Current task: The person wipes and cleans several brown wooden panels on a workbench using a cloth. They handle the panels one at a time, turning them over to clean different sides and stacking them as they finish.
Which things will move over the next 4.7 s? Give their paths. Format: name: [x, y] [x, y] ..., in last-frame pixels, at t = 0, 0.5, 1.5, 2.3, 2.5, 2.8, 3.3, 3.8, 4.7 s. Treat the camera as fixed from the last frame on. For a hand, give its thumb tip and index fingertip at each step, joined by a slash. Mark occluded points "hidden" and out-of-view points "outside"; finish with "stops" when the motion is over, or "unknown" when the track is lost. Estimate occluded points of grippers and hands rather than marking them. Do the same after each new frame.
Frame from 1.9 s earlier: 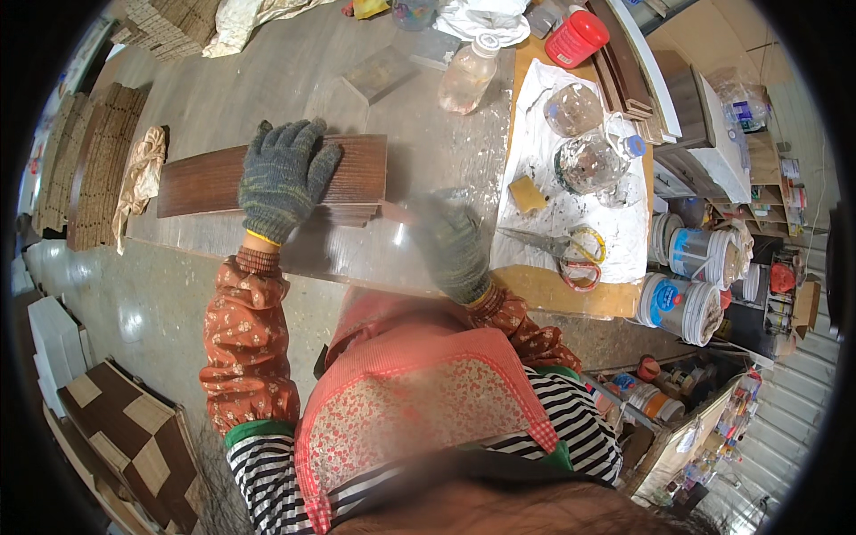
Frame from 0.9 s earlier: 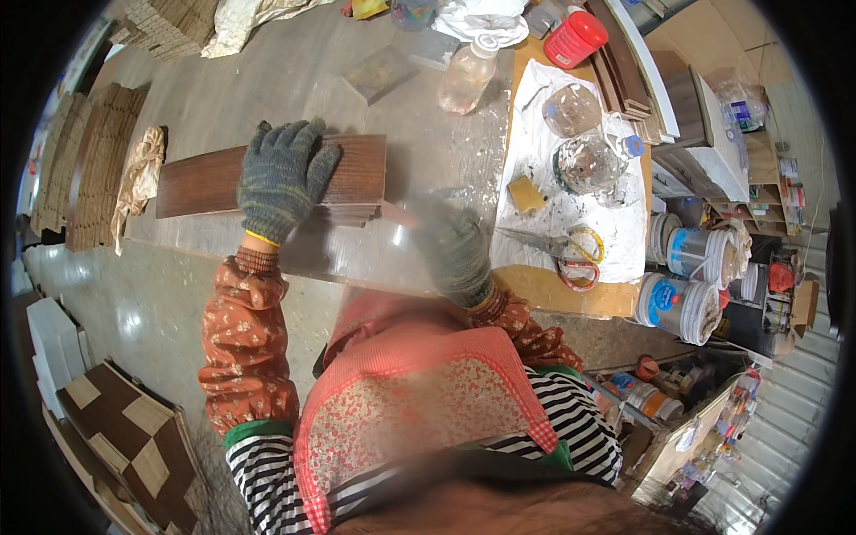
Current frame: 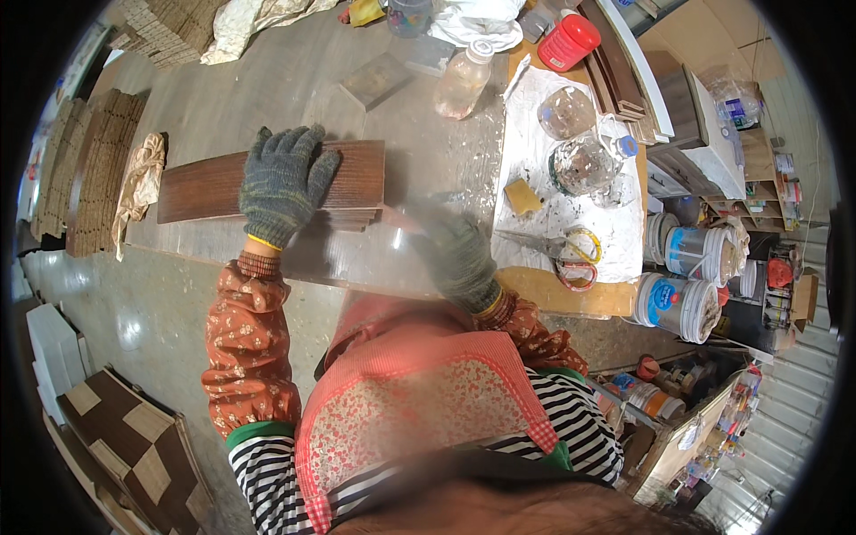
brown wooden panel: [267, 179] [268, 180] [263, 178] [258, 177] [253, 180] [243, 184] [243, 184] [243, 184] [276, 182]
yellow sanding pad: [522, 197] [522, 197] [522, 197] [450, 201] [378, 201] [397, 191] [358, 196] [385, 190] hidden
small reddish hand tool: [397, 218] [394, 218] [625, 196] [625, 202] [625, 202] hidden hidden hidden hidden
left hand: [332, 157]/[315, 130] [332, 156]/[316, 131] [314, 158]/[302, 129] [325, 154]/[309, 128] [331, 157]/[315, 128] [346, 174]/[335, 138] [165, 223]/[150, 213] [168, 227]/[166, 210] [223, 220]/[218, 157]
right hand: [412, 238]/[415, 210] [411, 236]/[413, 209] [625, 201]/[639, 192] [442, 213]/[444, 181] [383, 223]/[379, 195] [401, 209]/[393, 181] [365, 214]/[362, 180] [378, 204]/[383, 184] [352, 268]/[361, 233]

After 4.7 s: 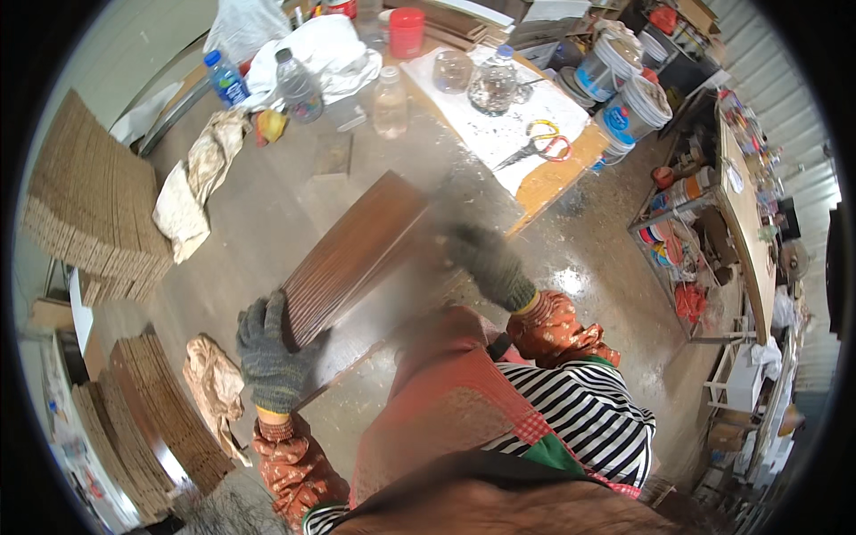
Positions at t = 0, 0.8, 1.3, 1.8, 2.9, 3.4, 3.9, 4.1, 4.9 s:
brown wooden panel: [345, 258] [300, 288] [324, 290] [337, 291] [334, 285] [334, 286] [333, 286] hidden hidden
small reddish hand tool: hidden [519, 88] [526, 79] [515, 153] [459, 208] [453, 215] [458, 211] [457, 209] [451, 221]
left hand: [318, 336]/[274, 294] [369, 370]/[302, 392] [395, 333]/[316, 370] [382, 316]/[369, 312] [301, 261]/[258, 263] unknown
right hand: [448, 257]/[431, 235] [518, 85]/[519, 73] [521, 72]/[517, 61] [524, 173]/[515, 175] [466, 253]/[438, 229] [478, 272]/[441, 236] [466, 260]/[442, 237] [460, 253]/[436, 232] [455, 266]/[432, 237]

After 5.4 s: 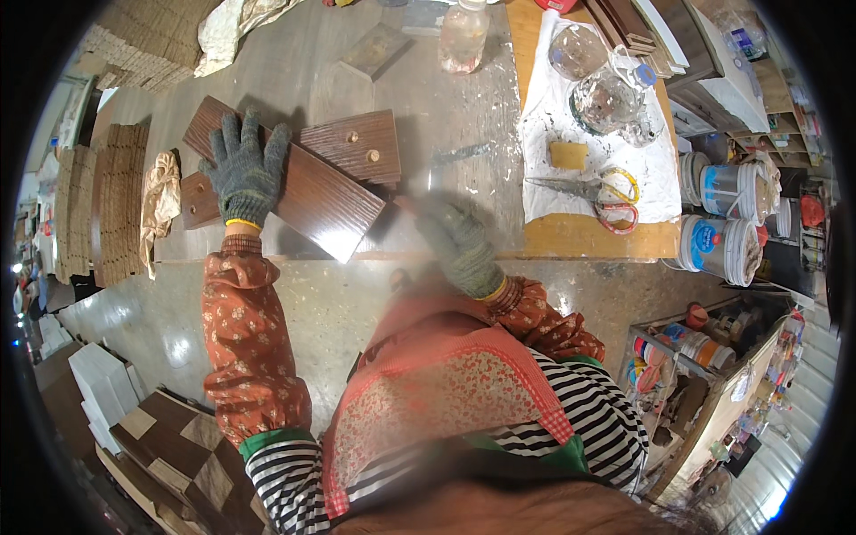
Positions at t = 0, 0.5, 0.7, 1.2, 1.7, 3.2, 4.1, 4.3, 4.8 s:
yellow sanding pad: [567, 155] [567, 155] [567, 155] [567, 155] [567, 155] [567, 155] [457, 172] [423, 184] [404, 212]
small reddish hand tool: [408, 205] [401, 216] [393, 210] [397, 212] [484, 199] [637, 127] hidden hidden hidden
right hand: [421, 224]/[415, 203] [417, 264]/[407, 231] [410, 253]/[404, 222] [400, 219]/[408, 222] [477, 249]/[471, 211] [640, 124]/[657, 107] [456, 187]/[434, 161] [430, 204]/[411, 169] [406, 223]/[387, 191]

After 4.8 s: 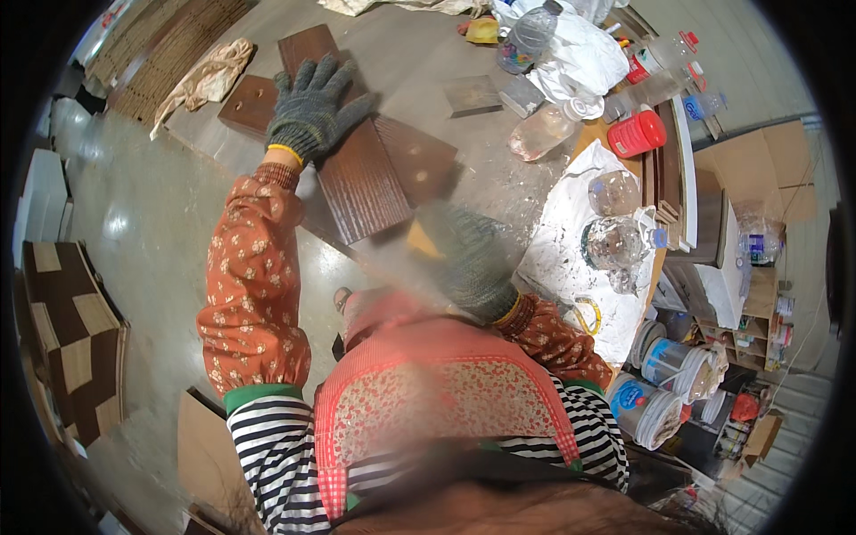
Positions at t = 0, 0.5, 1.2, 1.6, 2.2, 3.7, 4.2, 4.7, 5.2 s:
brown wooden panel: [345, 143] [355, 142] [363, 145] [362, 145] [355, 131] [335, 152] [332, 146] [338, 145] [340, 144]
yellow sanding pad: [424, 239] [369, 248] [395, 253] [411, 243] [460, 243] [269, 245] [254, 233] [274, 195] [288, 178]
left hand: [369, 107]/[344, 65] [377, 104]/[354, 62] [386, 111]/[364, 70] [385, 112]/[365, 73] [380, 245]/[388, 227] [272, 221]/[272, 186] [269, 218]/[264, 183] [238, 185]/[259, 188] [237, 195]/[253, 197]
right hand: [418, 250]/[421, 215] [363, 290]/[358, 251] [371, 276]/[372, 243] [389, 251]/[407, 227] [445, 246]/[467, 216] [274, 265]/[258, 234] [264, 253]/[252, 230] [281, 221]/[269, 199] [292, 206]/[282, 178]

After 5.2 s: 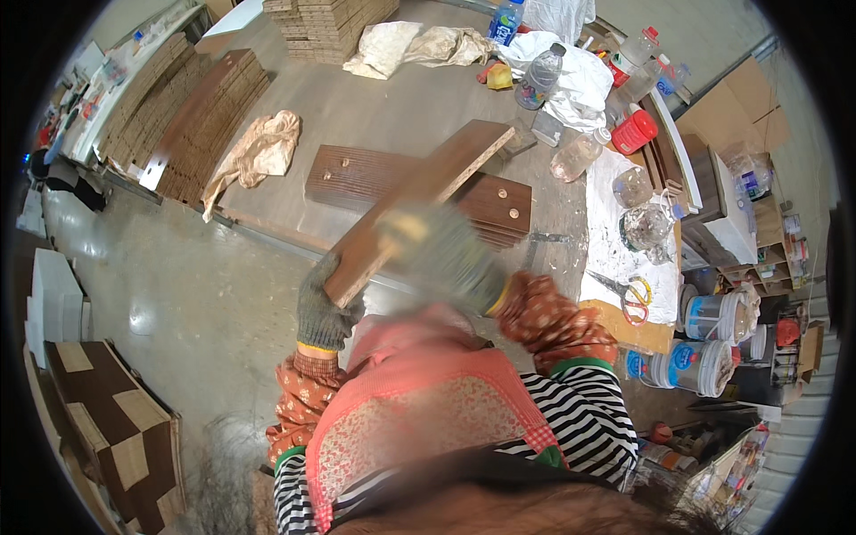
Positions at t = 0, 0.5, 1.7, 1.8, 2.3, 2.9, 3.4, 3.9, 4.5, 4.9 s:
brown wooden panel: [420, 198] [411, 205] [419, 218] [417, 216] [416, 216] [420, 212] [433, 194] [415, 171] [429, 174] [435, 173]
yellow sanding pad: [400, 233] [513, 129] [448, 159] [465, 137] [479, 116] [509, 105] [336, 273] [394, 196] [387, 243] [384, 264]
left hand: [330, 259]/[342, 259] [322, 268]/[333, 274] [377, 294]/[369, 285] [378, 291]/[370, 283] [367, 293]/[359, 284] [368, 296]/[355, 286] [366, 286]/[349, 273] [399, 205]/[392, 195] [427, 189]/[422, 180] [421, 204]/[419, 196]
right hand: [403, 258]/[385, 235] [511, 140]/[504, 120] [440, 177]/[430, 157] [455, 147]/[450, 127] [478, 137]/[463, 123] [503, 111]/[498, 89] [343, 299]/[335, 293] [372, 227]/[370, 212] [372, 237]/[373, 224] [369, 271]/[368, 251]

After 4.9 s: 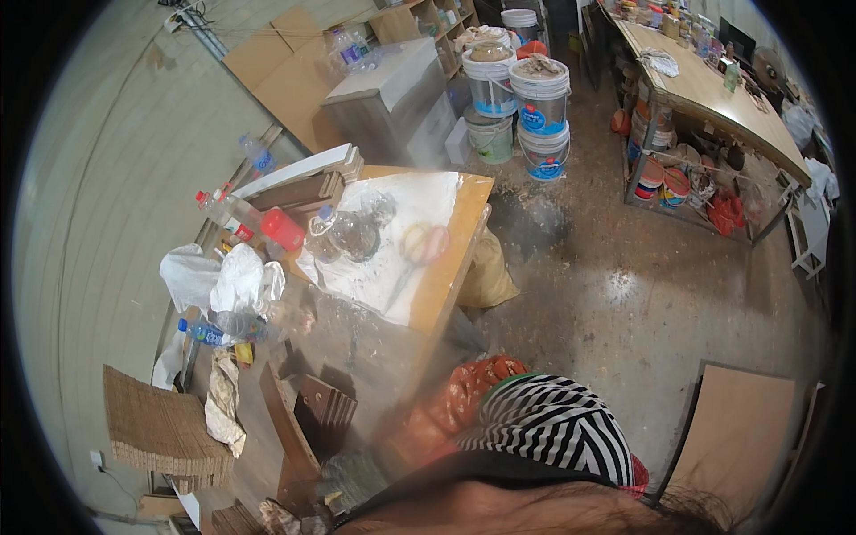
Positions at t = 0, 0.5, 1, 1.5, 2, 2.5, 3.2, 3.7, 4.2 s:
brown wooden panel: [294, 439] [299, 453] [317, 463] [328, 487] outside outside [338, 471] [340, 445] [326, 442]
yellow sanding pad: [332, 499] [336, 434] [354, 334] [371, 261] stops
stained peach cloth: [278, 518] [278, 518] [278, 518] [278, 518] [278, 518] outside [241, 464] [295, 399] [208, 354]
left hand: [313, 453]/[312, 450] [339, 475]/[340, 471] [377, 513]/[377, 507] [397, 527]/[403, 524] outside outside [359, 533]/[360, 527] [343, 501]/[340, 498] [348, 515]/[343, 517]
right hand: [346, 503]/[337, 497] [356, 445]/[335, 445] [379, 335]/[364, 333] [359, 325]/[328, 317] [310, 448]/[290, 452] [303, 534]/[289, 532] [266, 454]/[251, 450] [309, 396]/[292, 396] [245, 363]/[232, 355]

